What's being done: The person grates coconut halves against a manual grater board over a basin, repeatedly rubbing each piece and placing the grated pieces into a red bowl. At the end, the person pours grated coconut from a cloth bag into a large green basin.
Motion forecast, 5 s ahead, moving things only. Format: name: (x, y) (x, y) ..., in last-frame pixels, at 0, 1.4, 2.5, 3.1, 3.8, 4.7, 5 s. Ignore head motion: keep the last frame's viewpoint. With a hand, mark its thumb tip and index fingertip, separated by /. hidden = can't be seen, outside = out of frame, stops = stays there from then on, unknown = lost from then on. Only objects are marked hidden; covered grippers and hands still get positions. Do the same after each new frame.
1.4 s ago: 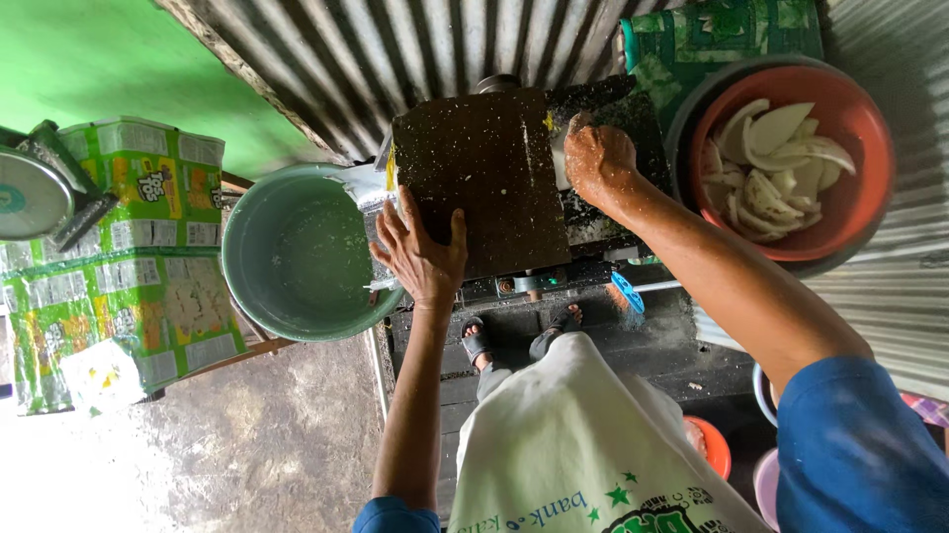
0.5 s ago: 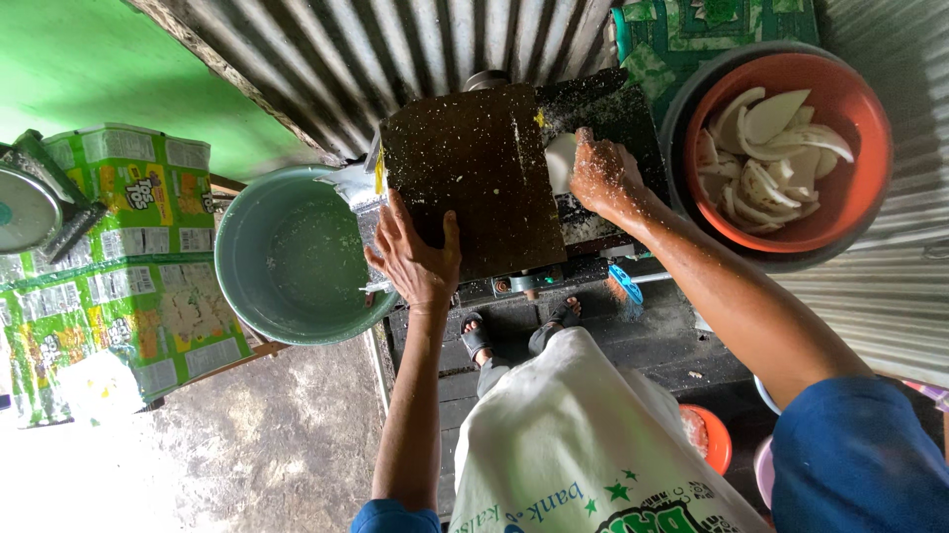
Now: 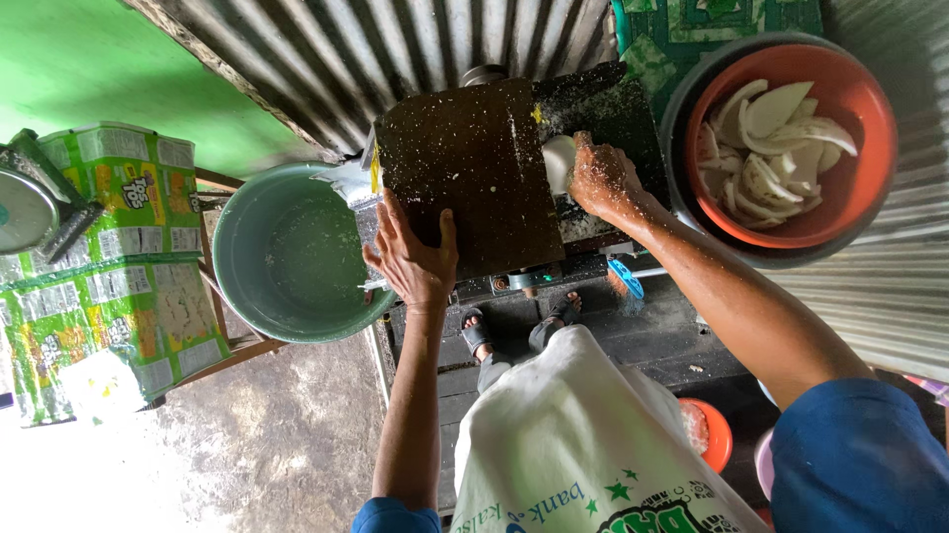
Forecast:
right hand: (585, 173)/(584, 142) (571, 181)/(571, 147) (563, 173)/(558, 144) (560, 174)/(553, 146) (560, 180)/(546, 142) stops

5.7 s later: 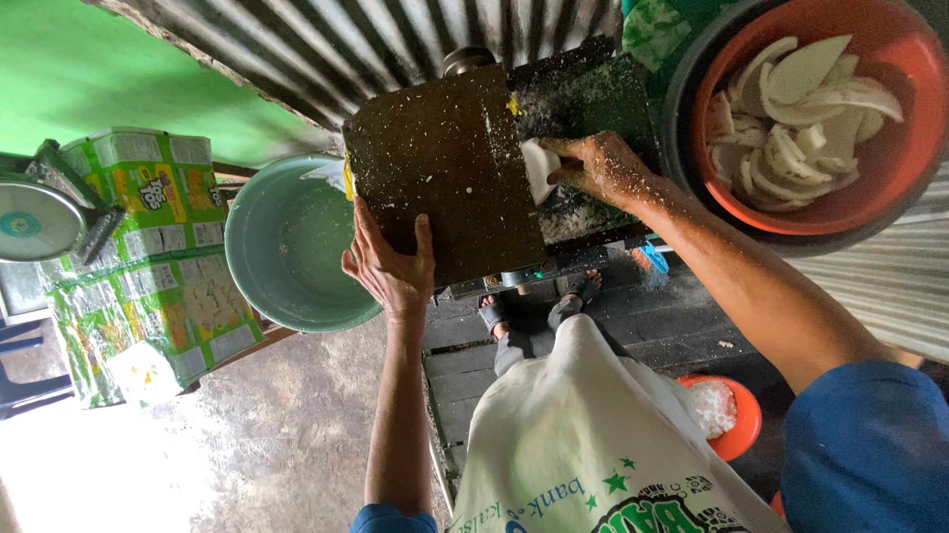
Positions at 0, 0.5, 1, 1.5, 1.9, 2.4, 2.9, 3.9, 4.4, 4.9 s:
right hand: (551, 182)/(536, 141) (550, 184)/(535, 144) (566, 176)/(552, 151) (562, 173)/(555, 153) (559, 174)/(554, 151) (559, 174)/(550, 154) (554, 172)/(544, 155) stops

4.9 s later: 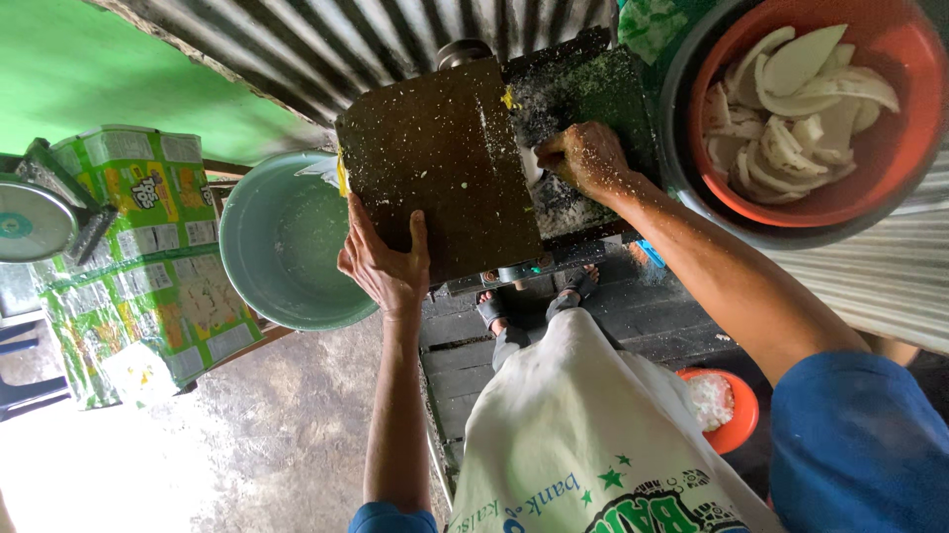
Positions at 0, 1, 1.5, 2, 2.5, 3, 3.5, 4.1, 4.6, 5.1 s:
leaf-shaped white coconut piece: (804, 58) (804, 58) (804, 58) (804, 58) (801, 59) (803, 39) (571, 102) (538, 146) (538, 155) (535, 162)
right hand: (545, 164)/(538, 153) (545, 162)/(536, 154) (546, 163)/(537, 165) (575, 134)/(571, 135) (811, 35)/(840, 10) (832, 8)/(844, 6) (598, 88)/(603, 80) (558, 147)/(560, 139) (564, 162)/(560, 151) (557, 171)/(551, 155)

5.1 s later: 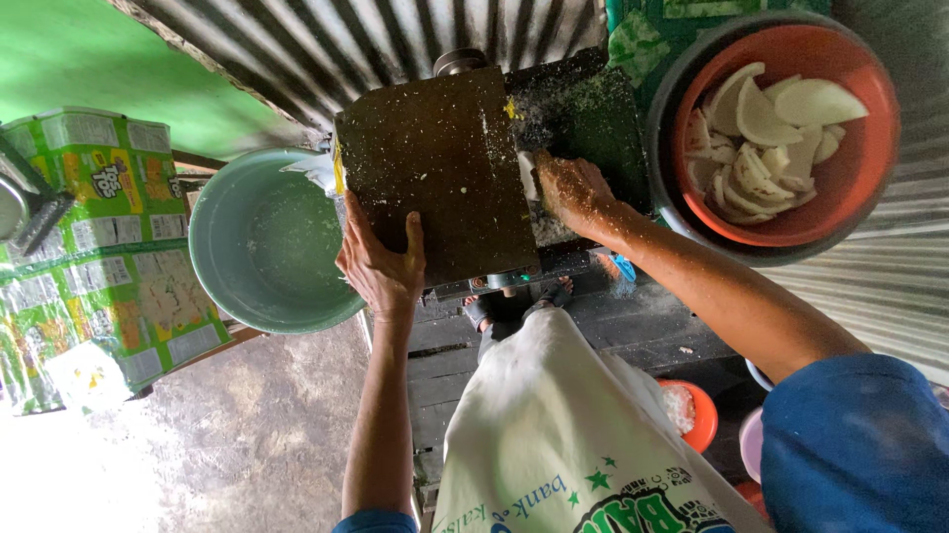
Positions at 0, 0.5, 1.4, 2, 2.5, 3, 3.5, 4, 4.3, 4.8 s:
right hand: (549, 184)/(544, 168) (546, 178)/(540, 161) (554, 188)/(541, 175) (547, 193)/(535, 180) (545, 194)/(531, 181) (539, 189)/(535, 184) (534, 186)/(534, 179) (544, 183)/(538, 183) (538, 177)/(525, 172) (537, 183)/(529, 185)

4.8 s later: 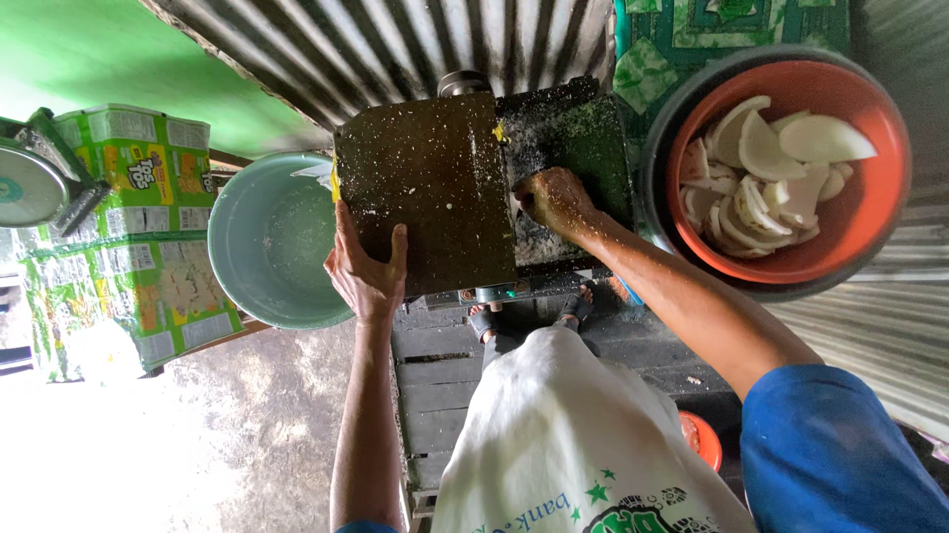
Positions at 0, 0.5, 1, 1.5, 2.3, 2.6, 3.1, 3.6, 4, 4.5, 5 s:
wedge-shaped white coconut piece: (826, 141) (826, 141) (826, 141) (768, 149) (543, 158) (528, 165) (530, 175) (530, 181) (531, 184) (528, 188) (526, 192)
right hand: (534, 203)/(526, 205) (654, 154)/(653, 150) (799, 160)/(822, 165) (793, 146)/(796, 142) (577, 153)/(570, 112) (557, 167)/(548, 122) (556, 188)/(555, 158) (553, 192)/(553, 163) (554, 197)/(554, 159) (544, 200)/(539, 165) (540, 200)/(539, 169)

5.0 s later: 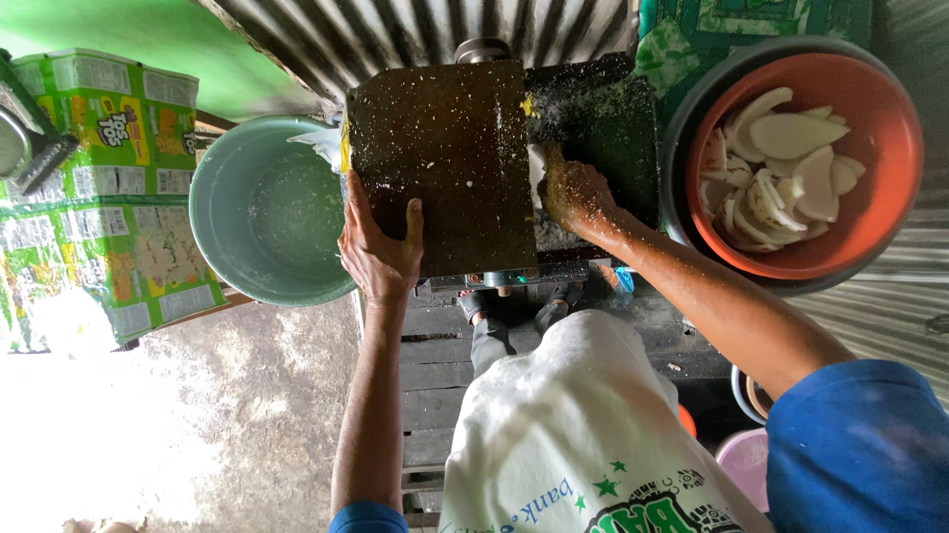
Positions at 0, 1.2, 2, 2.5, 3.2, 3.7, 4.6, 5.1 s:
right hand: (550, 183)/(551, 151) (554, 183)/(550, 157) (544, 184)/(538, 153) (541, 185)/(532, 153) (545, 193)/(538, 160) (557, 193)/(548, 173) (550, 198)/(542, 176) (541, 194)/(537, 179)

